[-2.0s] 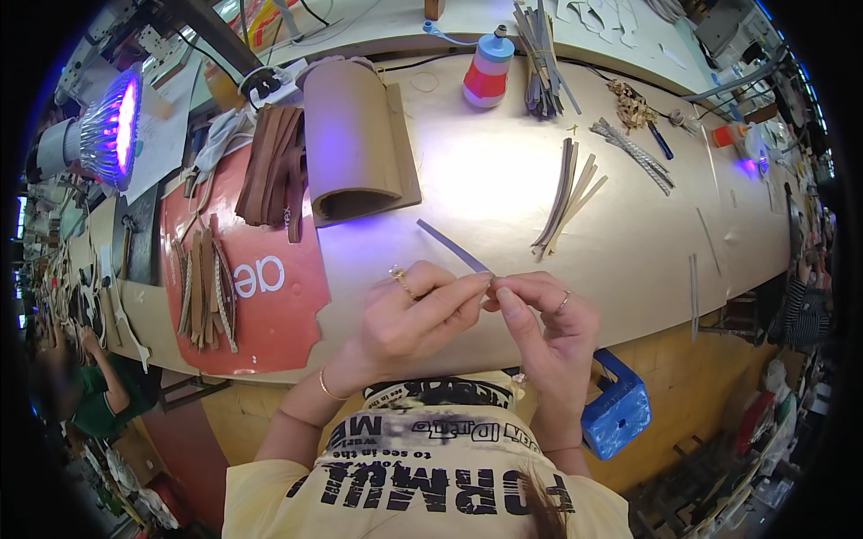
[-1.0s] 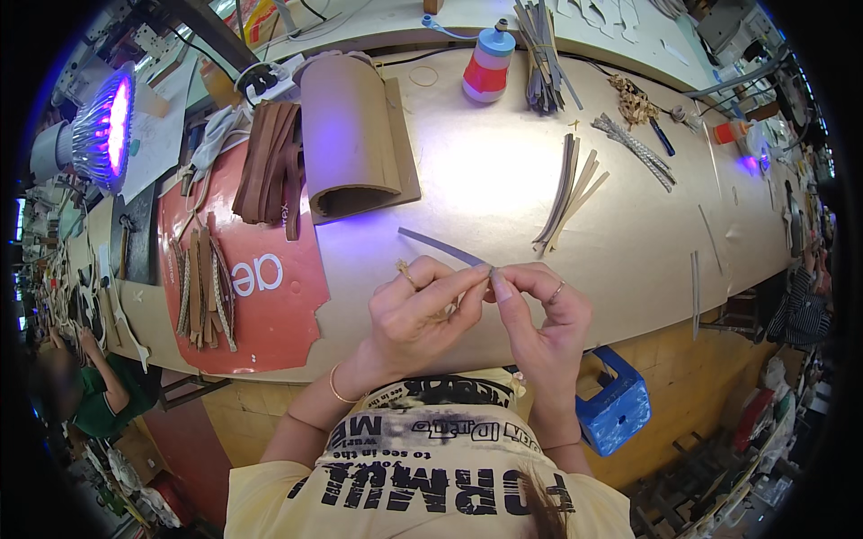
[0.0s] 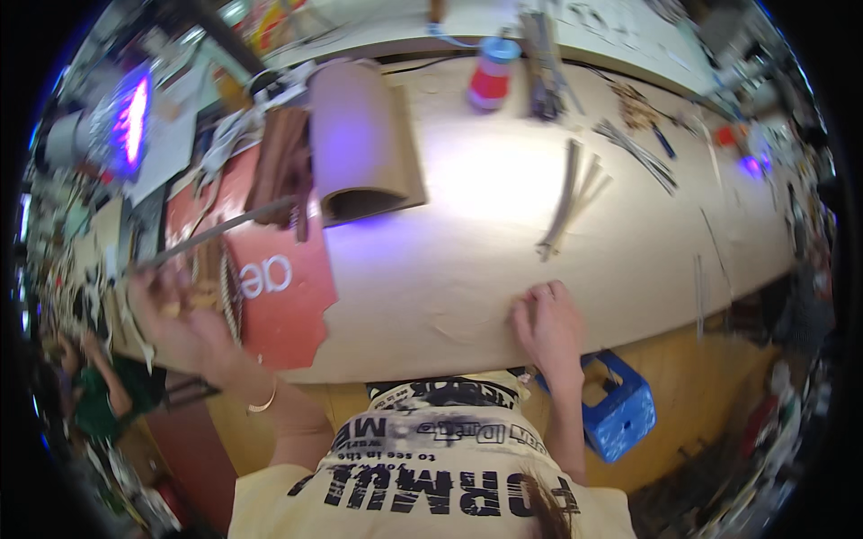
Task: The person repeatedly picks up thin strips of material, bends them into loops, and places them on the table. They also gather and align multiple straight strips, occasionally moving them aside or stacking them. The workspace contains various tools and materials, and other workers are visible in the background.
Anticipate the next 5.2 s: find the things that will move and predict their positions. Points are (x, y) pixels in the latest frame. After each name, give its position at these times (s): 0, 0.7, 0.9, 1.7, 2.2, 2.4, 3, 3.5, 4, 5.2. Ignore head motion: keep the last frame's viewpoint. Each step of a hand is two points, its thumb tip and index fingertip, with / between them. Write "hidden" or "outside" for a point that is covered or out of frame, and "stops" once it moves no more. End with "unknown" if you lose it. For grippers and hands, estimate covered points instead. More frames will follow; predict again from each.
gray strip: (216, 230) (550, 329) (508, 396) (600, 350) stops
gray strip: hidden hidden hidden hidden hidden hidden (591, 215) (582, 216) (558, 279) (501, 276)
tan backing paper strip: (491, 300) (495, 335) stops
curled tan backing paper strip: (171, 309) hidden hidden (423, 315) (432, 314) (423, 307) (485, 277) (475, 274) (466, 271) (466, 271)
left hand: (133, 277)/(142, 266) (436, 367)/(458, 370) (467, 382)/(487, 385) (478, 314)/(485, 306) (486, 312)/(492, 303) (470, 299)/(475, 296) (487, 296)/(487, 281) (504, 294)/(509, 279) (536, 314)/(547, 294) (508, 311)/(518, 295)
right hand: (519, 303)/(529, 299) (469, 390)/(451, 353) (486, 402)/(473, 393) (598, 344)/(590, 347) (620, 344)/(620, 347) (615, 311)/(625, 310) (578, 260)/(580, 260) (562, 265)/(570, 253) (572, 307)/(566, 307) (527, 314)/(527, 309)

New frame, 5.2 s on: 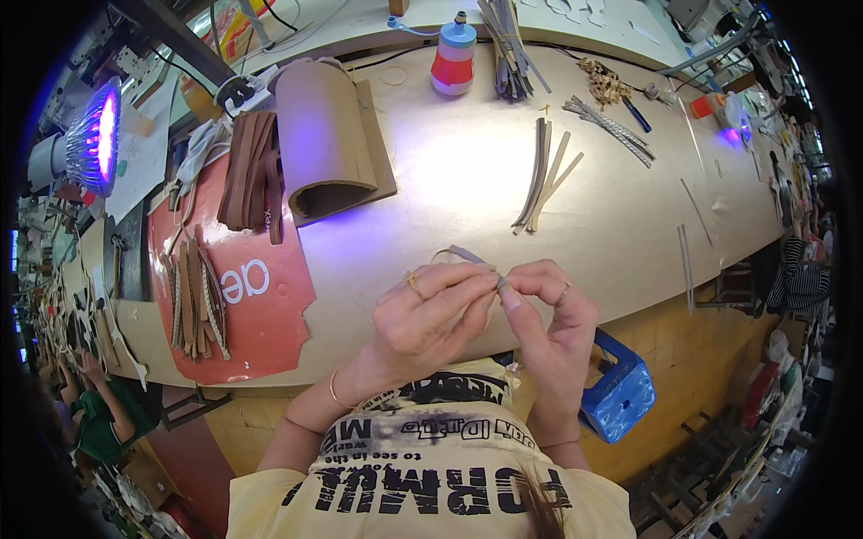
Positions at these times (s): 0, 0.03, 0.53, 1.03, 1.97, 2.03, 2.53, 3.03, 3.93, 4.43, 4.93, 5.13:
gray strip: (472, 257) (472, 257) (415, 244) (217, 198) (589, 376) (607, 352) (588, 328) (586, 326) (580, 326) (579, 325) (586, 331) (628, 353)
tan backing paper strip: hidden hidden (490, 284) (459, 301) (466, 294) stops
left hand: (483, 293)/(490, 274) (484, 294)/(490, 275) (364, 230)/(377, 225) (134, 264)/(140, 248) (526, 346)/(550, 311) (510, 324)/(530, 293) (472, 294)/(479, 267) (468, 291)/(475, 267) (491, 335)/(503, 318) (545, 381)/(568, 362) (559, 337)/(584, 319) (558, 337)/(584, 318)
right hand: (502, 294)/(502, 289) (501, 294)/(502, 289) (523, 312)/(523, 306) (487, 313)/(504, 311) (591, 355)/(585, 355) (614, 338)/(607, 340) (596, 323)/(587, 327) (594, 323)/(588, 328) (581, 332)/(581, 328) (588, 329)/(586, 327) (589, 331)/(590, 334) (625, 360)/(620, 360)

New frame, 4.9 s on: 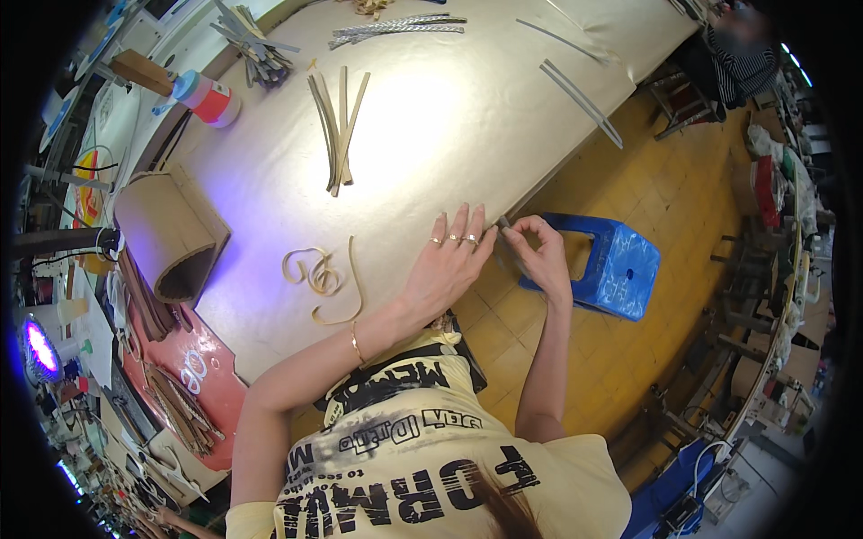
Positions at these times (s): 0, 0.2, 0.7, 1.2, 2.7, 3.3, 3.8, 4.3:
gray strip: (510, 234) (574, 231) (535, 256) (510, 233) hidden hidden hidden hidden
gray strip: hidden hidden hidden hidden (348, 162) (147, 214) (163, 199) (164, 201)
left hand: (476, 259)/(488, 225) (475, 260)/(488, 225) (444, 280)/(461, 239) (466, 247)/(500, 218) (276, 258)/(265, 229) (187, 244)/(163, 227) (207, 232)/(182, 209) (211, 232)/(183, 209)
right hand: (511, 232)/(517, 234) (573, 240)/(570, 242) (521, 234)/(524, 237) (510, 228)/(513, 233) (372, 156)/(376, 152) (215, 207)/(213, 193) (204, 220)/(198, 209) (206, 216)/(203, 210)

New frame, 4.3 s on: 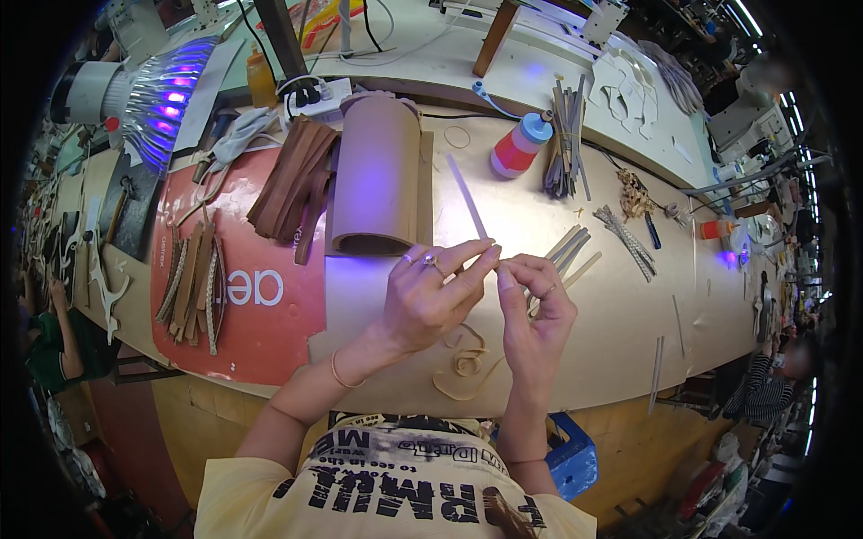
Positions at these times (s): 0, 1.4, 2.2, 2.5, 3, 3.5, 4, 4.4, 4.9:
gray strip: hidden hidden hidden hidden (547, 407) (547, 407) (551, 396) (615, 433) (643, 366)
gray strip: (469, 203) (609, 438) (569, 400) hidden hidden hidden hidden hidden hidden
tan backing paper strip: hidden (466, 311) (429, 315) (441, 317) (434, 317) (439, 318) (432, 314) (428, 308) (433, 328)
left hand: (474, 275)/(494, 248) (415, 239)/(427, 241) (403, 279)/(413, 283) (420, 281)/(429, 286) (406, 278)/(414, 283) (420, 281)/(428, 286) (411, 281)/(419, 286) (402, 269)/(410, 276) (424, 315)/(425, 317)
right hand: (501, 275)/(500, 266) (673, 474)/(682, 471) (581, 399)/(591, 396) (581, 397)/(587, 404) (553, 402)/(557, 398) (554, 399)/(558, 396) (551, 395)/(554, 395) (635, 411)/(637, 407) (646, 319)/(647, 323)

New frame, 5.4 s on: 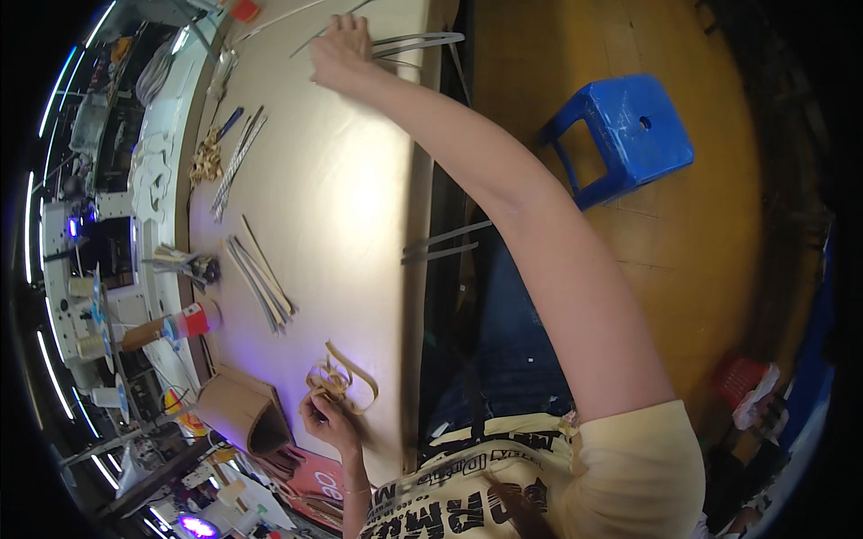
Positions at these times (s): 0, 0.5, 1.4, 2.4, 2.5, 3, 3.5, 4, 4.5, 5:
gray strip: (384, 59) (411, 67) (378, 65) stops
gray strip: hidden hidden hidden (482, 152) (482, 152) (495, 147) (526, 95) (403, 53) (397, 69) (379, 76)
tan backing paper strip: (321, 385) (320, 388) (317, 390) hidden hidden hidden hidden (338, 397) stops
left hand: (315, 394)/(321, 391) (319, 396)/(323, 396) (315, 407)/(315, 405) (310, 361)/(290, 368) (308, 357)/(287, 365) (317, 362)/(299, 373) (321, 413)/(312, 393) (362, 415)/(331, 422) (375, 402)/(342, 405) (376, 399)/(341, 403)
right hand: (311, 76)/(321, 54) (333, 76)/(329, 80) (570, 61)/(578, 78) (484, 162)/(490, 163) (483, 162)/(488, 164) (493, 144)/(495, 144) (524, 88)/(506, 66) (390, 53)/(407, 54) (368, 68)/(395, 71) (364, 72)/(401, 53)

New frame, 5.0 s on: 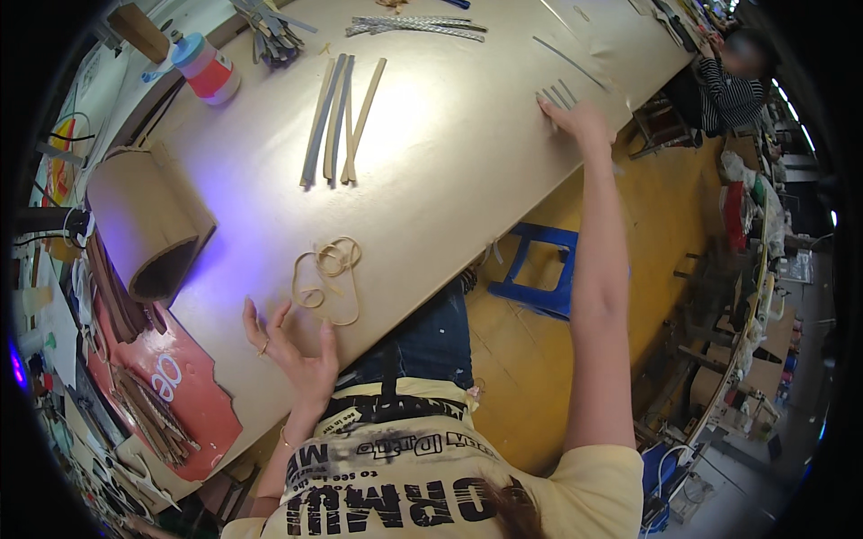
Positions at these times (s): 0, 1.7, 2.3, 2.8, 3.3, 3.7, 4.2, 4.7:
gray strip: (496, 252) (535, 274) (546, 131) (552, 149) (552, 149) (552, 149) (531, 166) (544, 141)
gray strip: (558, 124) (567, 140) stops
gray strip: (484, 256) (484, 256) (484, 256) (484, 256) (480, 255) (480, 248) (604, 196) (576, 117)
left hand: (323, 322)/(285, 302) (323, 313)/(308, 295) (327, 317)/(310, 300) (327, 317)/(311, 299) (318, 317)/(304, 302) (359, 265)/(359, 250) (536, 112)/(520, 108) (530, 98)/(515, 105)
right hand: (545, 104)/(572, 126) (528, 225)/(525, 231) (532, 104)/(541, 118) (562, 142)/(579, 162) (474, 263)/(488, 259) (468, 259)/(475, 251) (603, 201)/(599, 212) (561, 93)/(573, 114)

